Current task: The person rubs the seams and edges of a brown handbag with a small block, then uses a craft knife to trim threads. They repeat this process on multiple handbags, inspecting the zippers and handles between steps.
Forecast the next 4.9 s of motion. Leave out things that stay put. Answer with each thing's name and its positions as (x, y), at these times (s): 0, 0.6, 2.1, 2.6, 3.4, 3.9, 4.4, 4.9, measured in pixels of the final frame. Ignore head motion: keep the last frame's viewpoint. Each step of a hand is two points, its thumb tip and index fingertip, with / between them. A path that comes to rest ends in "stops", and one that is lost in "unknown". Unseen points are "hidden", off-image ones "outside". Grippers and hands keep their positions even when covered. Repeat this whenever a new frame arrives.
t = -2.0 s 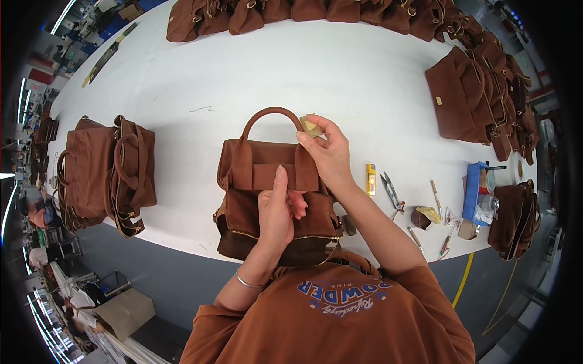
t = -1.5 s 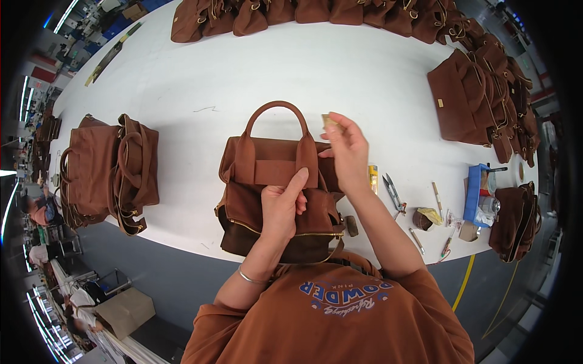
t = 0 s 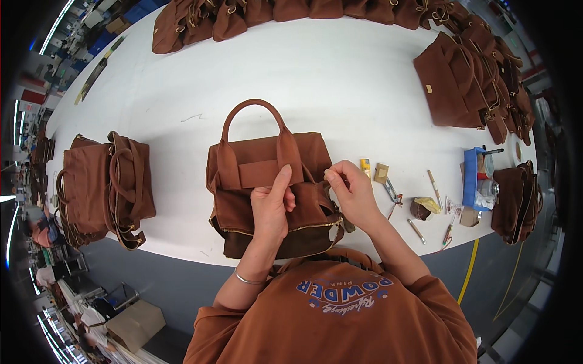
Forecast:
brown leather handbag: (271, 191) (255, 165) (269, 168) (264, 172) stops
small tan rubbing block: (381, 172) (381, 172) (382, 173) (374, 147) (212, 152) (214, 151) (216, 149) (217, 147)
left hand: (285, 167)/(287, 187) (273, 157)/(274, 171) (212, 141)/(233, 159) (215, 135)/(236, 153) (217, 131)/(237, 147) stops
right hand: (328, 174)/(331, 178) (359, 191)/(359, 178) (388, 172)/(393, 166) (378, 149)/(382, 146) (238, 149)/(229, 146) (235, 150)/(230, 148) (238, 149)/(232, 148) (237, 146)/(236, 145)

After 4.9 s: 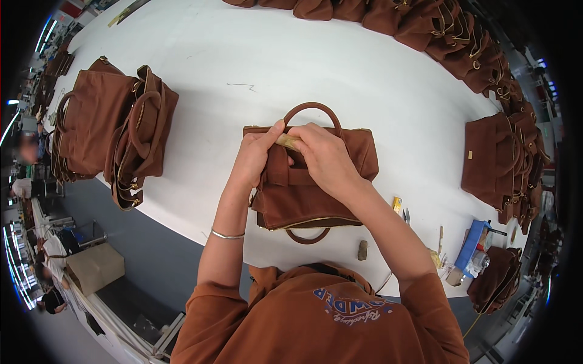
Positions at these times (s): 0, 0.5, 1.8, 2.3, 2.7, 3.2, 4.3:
brown leather handbag: (309, 178) (309, 179) (313, 182) (306, 173) (324, 134) (323, 179) (329, 192)
small tan rubbing block: (288, 141) (288, 143) (400, 230) (406, 240) stops
left hand: (281, 120)/(293, 142) (281, 121)/(293, 143) (282, 168)/(277, 160) (312, 227)/(317, 214) (338, 212)/(313, 167) (307, 237)/(308, 234) (313, 151)/(309, 163)
right hand: (300, 143)/(297, 141) (301, 145)/(299, 146) (403, 232)/(406, 224) (320, 227)/(319, 227) (349, 201)/(360, 166) (308, 222)/(292, 195) (364, 165)/(365, 176)

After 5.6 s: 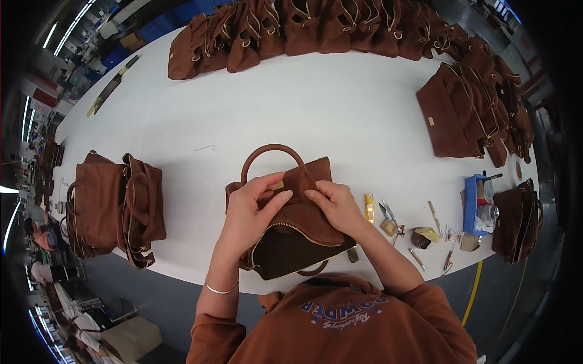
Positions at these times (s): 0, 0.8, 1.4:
brown leather handbag: (287, 217) (303, 222) (300, 228)
left hand: (287, 194)/(280, 176) (306, 191)/(310, 195) (310, 202)/(312, 204)
right hand: (308, 193)/(308, 194) (373, 223)/(373, 218) (367, 204)/(370, 190)

